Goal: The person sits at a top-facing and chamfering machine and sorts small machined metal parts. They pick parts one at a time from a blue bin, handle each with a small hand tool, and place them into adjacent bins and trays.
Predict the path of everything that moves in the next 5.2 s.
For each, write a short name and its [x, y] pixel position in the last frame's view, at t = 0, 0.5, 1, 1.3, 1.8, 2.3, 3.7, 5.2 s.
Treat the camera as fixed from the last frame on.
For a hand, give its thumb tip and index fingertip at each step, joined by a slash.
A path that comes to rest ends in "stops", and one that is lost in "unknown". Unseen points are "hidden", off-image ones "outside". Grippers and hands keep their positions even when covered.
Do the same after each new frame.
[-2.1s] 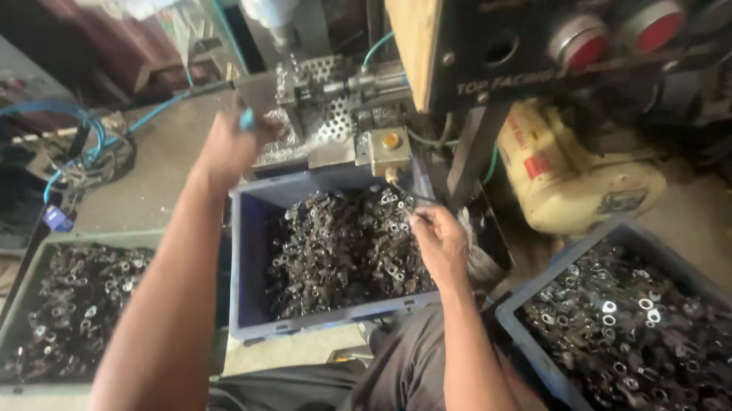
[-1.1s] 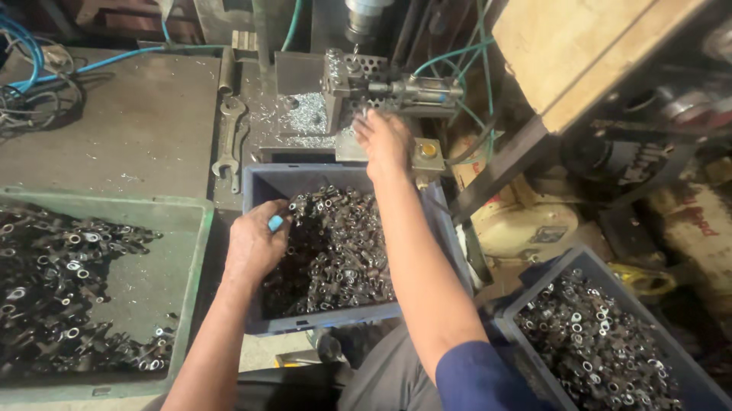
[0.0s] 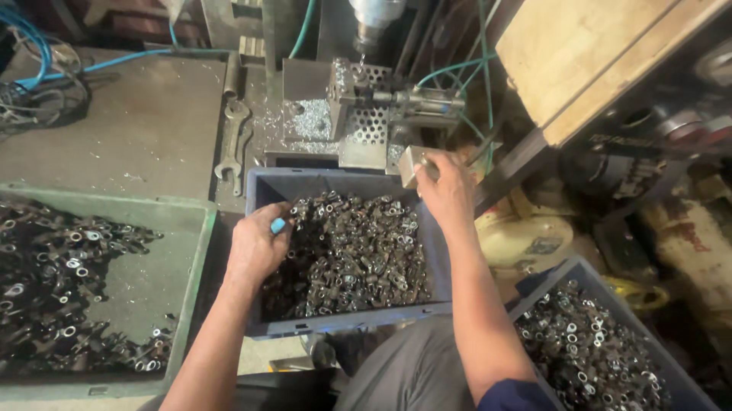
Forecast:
small file with blue handle: [291, 209] [287, 207] [111, 232] [56, 291] [59, 285] [61, 280] [301, 251] [265, 192]
left hand: [288, 222]/[286, 205] [288, 219]/[285, 205] [112, 259]/[113, 243] [71, 311]/[66, 323] [90, 305]/[75, 317] [105, 294]/[91, 296] [305, 280]/[297, 245] [285, 204]/[283, 191]
right hand: [418, 166]/[430, 151] [422, 215]/[438, 198] [432, 237]/[439, 223] [431, 239]/[439, 227] [429, 239]/[436, 227] [427, 240]/[434, 227] [428, 248]/[428, 236] [440, 246]/[438, 242]

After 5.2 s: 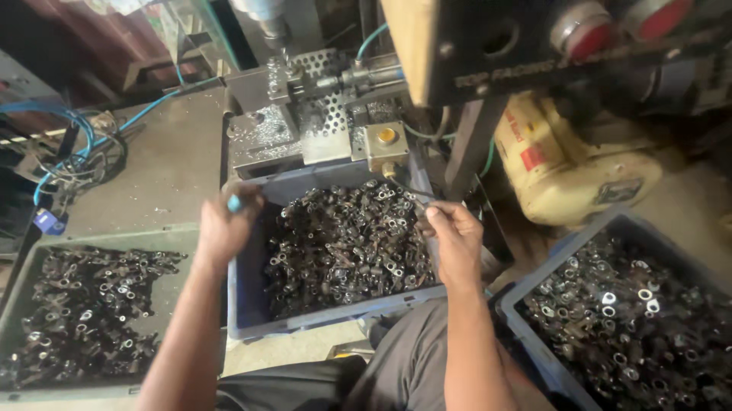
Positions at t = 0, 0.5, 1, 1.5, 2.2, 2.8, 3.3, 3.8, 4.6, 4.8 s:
small file with blue handle: [236, 193] [267, 220] [266, 217] [264, 217] [235, 224] [119, 297] [122, 309] [120, 309] [328, 226] [313, 237]
small dark metal rocker part: [420, 208] [344, 167] [318, 94] [297, 85] stops
left hand: [258, 200]/[255, 189] [267, 229]/[265, 214] [264, 228]/[263, 213] [264, 229]/[263, 211] [242, 233]/[238, 224] [129, 324]/[129, 326] [141, 331]/[140, 341] [139, 320]/[142, 312] [344, 257]/[339, 244] [334, 264]/[329, 249]
right hand: [432, 212]/[430, 207] [366, 169]/[361, 159] [328, 79]/[331, 81] [361, 126]/[374, 104] [341, 259]/[351, 236] [336, 262]/[344, 240] [335, 262]/[343, 243] [336, 261]/[343, 241] [343, 263]/[337, 233] [336, 268]/[333, 243]

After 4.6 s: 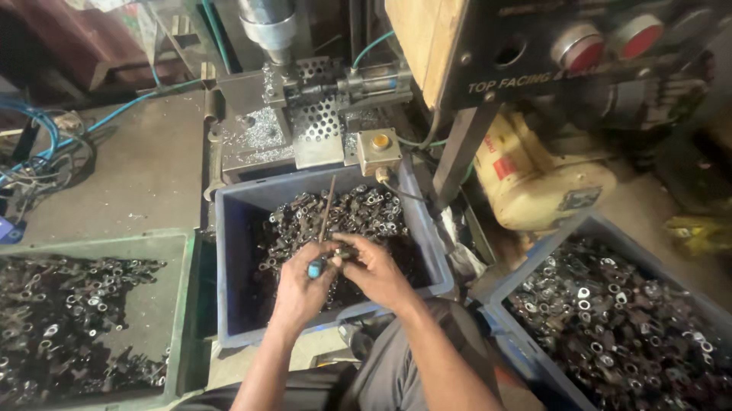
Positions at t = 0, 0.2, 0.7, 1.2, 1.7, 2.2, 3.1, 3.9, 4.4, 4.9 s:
small file with blue handle: [323, 231] [308, 242] [291, 264] [283, 270] [263, 111] [229, 120] [261, 227] [263, 222] [257, 215] [143, 260]
small dark metal rocker part: [340, 253] [330, 262] [341, 257] [360, 243] [360, 233] [364, 226] [308, 123] [293, 91] stops
left hand: [339, 261]/[334, 248] [328, 268]/[323, 254] [303, 290]/[297, 262] [292, 276]/[284, 258] [242, 128]/[248, 118] [255, 143]/[250, 124] [261, 235]/[259, 219] [259, 233]/[259, 217] [258, 232]/[256, 215] [149, 271]/[147, 258]
right hand: [337, 267]/[330, 237] [330, 272]/[326, 248] [339, 267]/[336, 255] [358, 250]/[352, 232] [372, 241]/[365, 225] [374, 234]/[373, 227] [329, 122]/[329, 119] [319, 99]/[322, 93] [367, 171]/[379, 150] [325, 267]/[329, 247]

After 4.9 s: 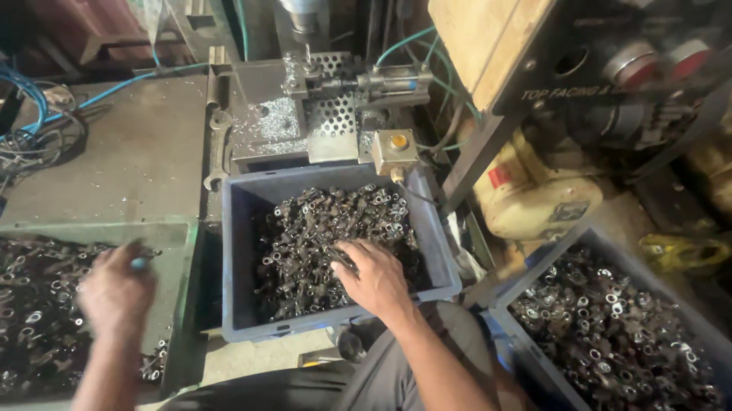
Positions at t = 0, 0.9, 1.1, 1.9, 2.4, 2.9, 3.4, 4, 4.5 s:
small file with blue handle: [138, 247] [80, 305] [68, 311] [38, 312] [315, 230] [310, 242] [261, 130] [241, 102] [265, 216]
small dark metal rocker part: hidden hidden hidden hidden [352, 241] [367, 235] [431, 208] [422, 209] [410, 205]
left hand: [144, 259]/[142, 245] [104, 327]/[99, 340] [95, 334]/[89, 343] [81, 324]/[72, 318] [336, 253]/[337, 242] [325, 270]/[318, 240] [269, 147]/[270, 136] [262, 132]/[269, 124] [264, 223]/[261, 212]
right hand: [335, 264]/[339, 245] [333, 267]/[338, 246] [333, 267]/[338, 246] [330, 267]/[336, 246] [352, 249]/[341, 233] [358, 241]/[352, 227] [414, 220]/[423, 208] [417, 218]/[418, 213] [423, 209]/[418, 201]

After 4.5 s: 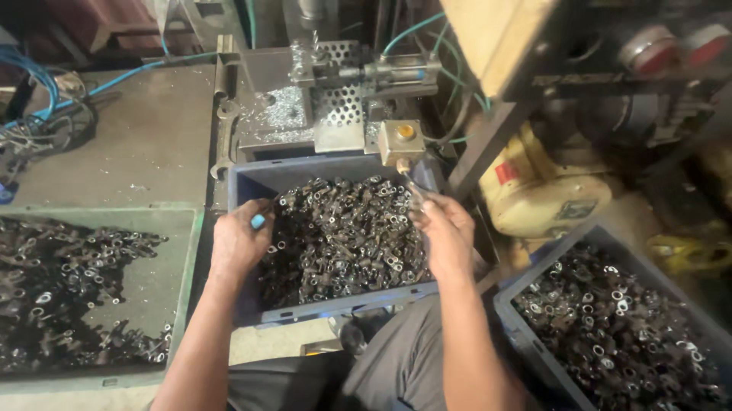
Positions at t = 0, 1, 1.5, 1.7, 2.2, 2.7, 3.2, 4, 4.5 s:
small file with blue handle: [271, 207] [274, 201] [274, 199] [271, 192] [107, 256] [143, 301] [118, 298] [361, 237] [268, 248]
small dark metal rocker part: [415, 198] [331, 77] [321, 72] stops
left hand: [269, 213]/[267, 203] [271, 212]/[272, 196] [274, 210]/[271, 196] [273, 206]/[269, 193] [130, 274]/[129, 272] [149, 308]/[135, 322] [142, 306]/[120, 317] [356, 273]/[364, 252] [272, 283]/[260, 247]
right hand: [428, 203]/[424, 195] [340, 89]/[346, 79] [391, 146]/[409, 124] [351, 229]/[363, 203] [329, 265]/[336, 241] [330, 264]/[336, 241] [330, 262]/[335, 241] [365, 236]/[360, 231] [363, 244]/[361, 227]

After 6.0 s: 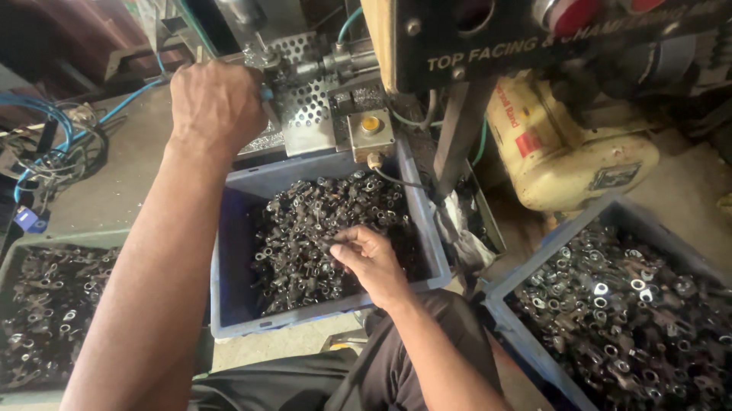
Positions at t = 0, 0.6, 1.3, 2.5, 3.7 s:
small file with blue handle: [270, 83] [251, 216] [260, 212] [253, 204] [81, 292]
small dark metal rocker part: [282, 74] [308, 149] hidden hidden hidden
small dark metal rocker part: [336, 242] [337, 238] [310, 78] [278, 68] [278, 68]
left hand: [242, 96]/[247, 95] [252, 221]/[248, 209] [260, 222]/[258, 207] [256, 217]/[252, 202] [104, 311]/[101, 319]
right hand: [335, 251]/[334, 244] [353, 236]/[349, 230] [325, 72]/[332, 70] [305, 273]/[313, 242] [299, 275]/[305, 251]

